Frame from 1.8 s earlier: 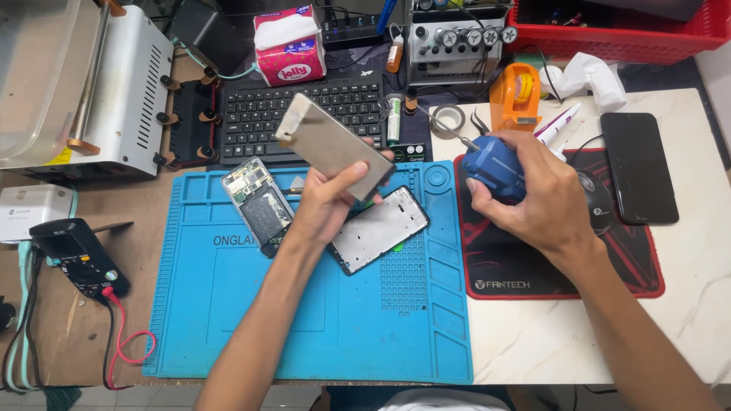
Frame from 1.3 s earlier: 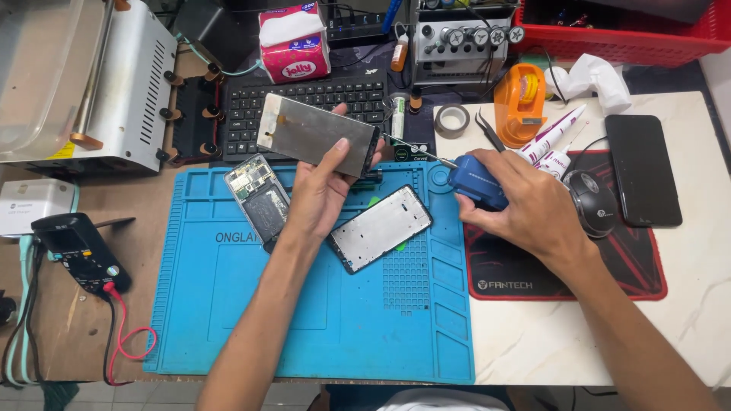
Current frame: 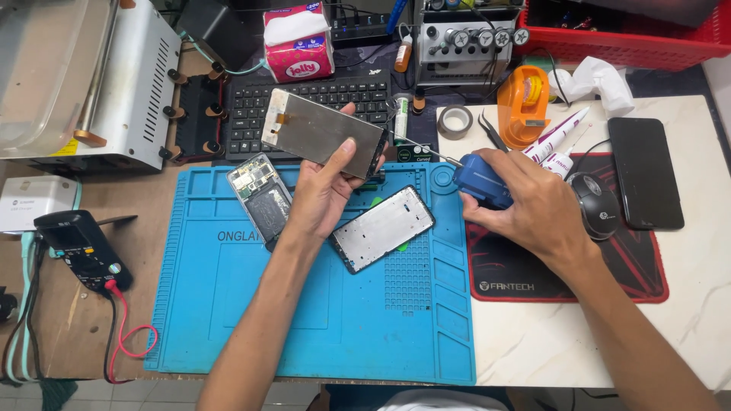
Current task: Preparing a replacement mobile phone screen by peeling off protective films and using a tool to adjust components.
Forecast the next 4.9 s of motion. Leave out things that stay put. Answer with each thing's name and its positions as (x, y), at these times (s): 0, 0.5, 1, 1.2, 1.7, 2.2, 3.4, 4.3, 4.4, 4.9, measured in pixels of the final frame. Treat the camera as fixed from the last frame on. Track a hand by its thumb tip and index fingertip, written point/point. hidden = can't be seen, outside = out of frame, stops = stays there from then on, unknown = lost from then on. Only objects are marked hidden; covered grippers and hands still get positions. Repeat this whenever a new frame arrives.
phone screen with flex cable: (323, 134) (322, 134) (320, 133) (319, 134) (319, 133) (318, 134) (315, 134) (347, 185) (347, 186) (352, 191)
blue rotary glue remover tool: (484, 183) (478, 190) (474, 194) (469, 199) (470, 196) (465, 200) (480, 188) (488, 179) stops
left hand: (353, 144)/(350, 107) (349, 140)/(346, 104) (348, 140)/(344, 103) (348, 140)/(343, 102) (347, 139)/(343, 102) (345, 137)/(341, 102) (345, 143)/(336, 116) (350, 141)/(356, 141) (352, 147)/(359, 145) (370, 151)/(368, 155)
right hand: (462, 196)/(478, 155) (454, 204)/(464, 164) (453, 209)/(463, 168) (448, 215)/(457, 174) (449, 215)/(459, 172) (444, 216)/(454, 176) (453, 202)/(467, 157) (461, 193)/(480, 151) (460, 196)/(477, 152) (457, 199)/(474, 157)

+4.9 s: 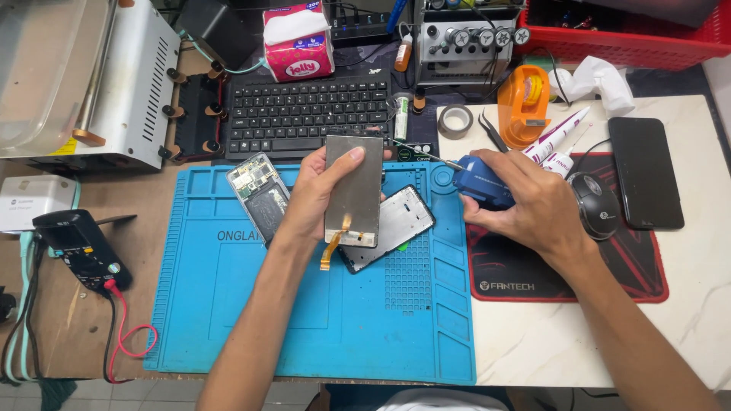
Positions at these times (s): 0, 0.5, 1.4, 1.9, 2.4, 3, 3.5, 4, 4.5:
phone screen with flex cable: (353, 191) (354, 189) (352, 189) (345, 182) (332, 173) (325, 167) stops
blue rotary glue remover tool: (484, 183) (483, 182) (479, 188) (473, 196) (470, 205) stops
left hand: (370, 151)/(369, 154) (373, 149)/(374, 151) (364, 146)/(365, 152) (351, 142)/(351, 148) (331, 133)/(332, 141) (318, 129)/(318, 138) stops
right hand: (457, 199)/(475, 156) (458, 199)/(474, 157) (456, 202)/(465, 161) (452, 213)/(460, 171) (453, 224)/(456, 184) (451, 228)/(449, 190) stops

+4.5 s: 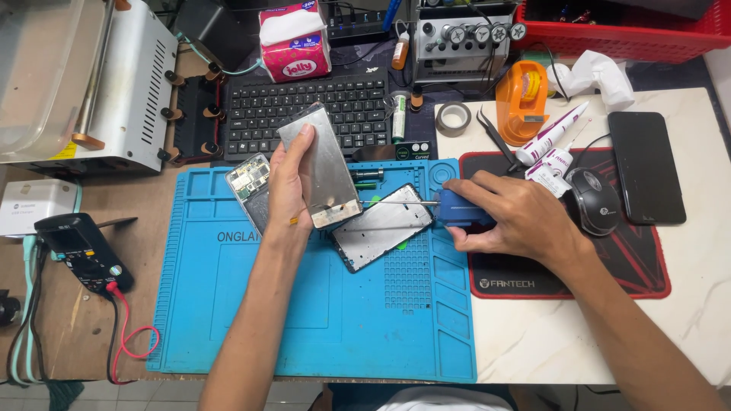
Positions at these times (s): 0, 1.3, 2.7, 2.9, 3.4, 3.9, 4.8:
phone screen with flex cable: (320, 167) (317, 166) (335, 171) (346, 169) (370, 167) (350, 153) (394, 155)
blue rotary glue remover tool: (465, 208) (464, 205) (493, 180) (488, 176) (484, 186) (499, 190) (499, 190)
left hand: (310, 130)/(313, 137) (307, 132)/(310, 132) (324, 136)/(317, 137) (339, 143)/(332, 137) (363, 154)/(359, 136) (335, 141)/(332, 128) (384, 170)/(359, 125)
right hand: (451, 226)/(452, 189) (450, 223)/(451, 183) (462, 175)/(496, 151) (463, 175)/(491, 152) (458, 177)/(461, 158) (441, 191)/(425, 187) (407, 204)/(436, 153)

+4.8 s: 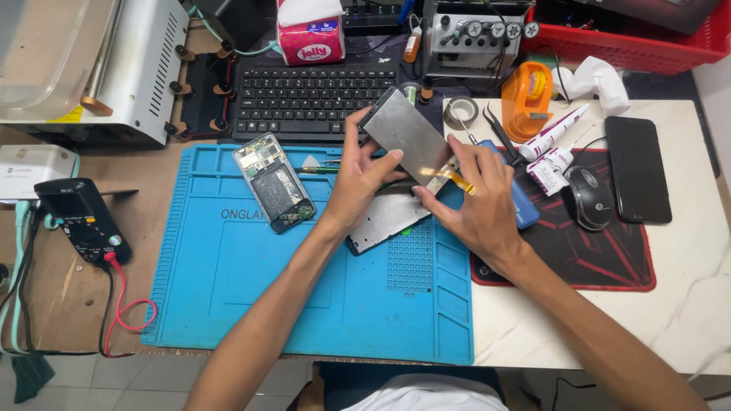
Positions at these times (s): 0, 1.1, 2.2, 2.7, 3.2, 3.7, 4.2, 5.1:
phone screen with flex cable: (408, 139) (264, 184) (187, 190) (199, 192) stops
opened phone body with circuit board: (274, 183) (250, 193) (185, 198) (201, 197) stops
green craft knife: (322, 170) (322, 170) (322, 170) (322, 170) (322, 170) (344, 177) (379, 149) (468, 196)
left hand: (398, 153)/(376, 108) (242, 178)/(231, 166) (176, 182)/(165, 175) (152, 177)/(147, 156) (301, 172)/(311, 159) (302, 180)/(314, 173) (348, 134)/(358, 138) (428, 210)/(408, 178)
right hand: (417, 188)/(449, 139) (262, 225)/(296, 191) (183, 228)/(212, 185) (268, 207)/(259, 178) (385, 177)/(379, 171) (374, 180)/(377, 174) (403, 147)/(398, 133) (447, 173)/(442, 163)

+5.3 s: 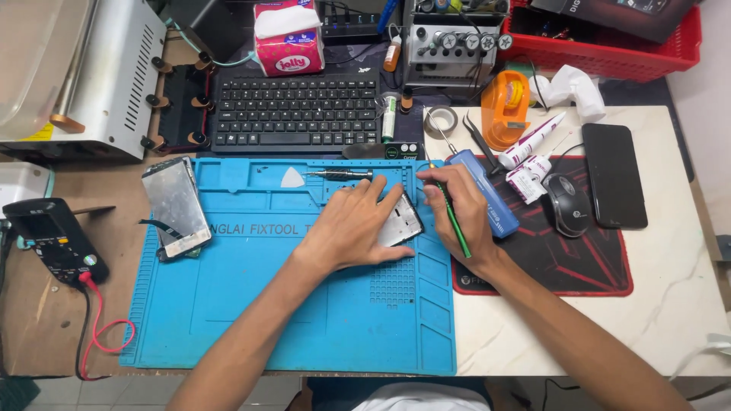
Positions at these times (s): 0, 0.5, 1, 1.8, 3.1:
black-edged silver phone frame: (383, 226) (371, 232) (369, 233) (367, 233) (380, 214)
green craft knife: (450, 211) (443, 213) (439, 215) (439, 215) (449, 226)
black precision screwdriver: (342, 175) (348, 174) (347, 179) (305, 174) (294, 174)
white triangular pry pick: (292, 178) (292, 178) (285, 179) hidden (259, 178)
left hand: (414, 251)/(399, 188) (350, 182)/(356, 161) (332, 178)/(345, 159) (290, 174)/(307, 152) (396, 237)/(376, 186)
right hand: (429, 182)/(418, 176) (415, 184)/(407, 192) (410, 188)/(407, 195) (407, 187)/(405, 197) (421, 194)/(409, 198)

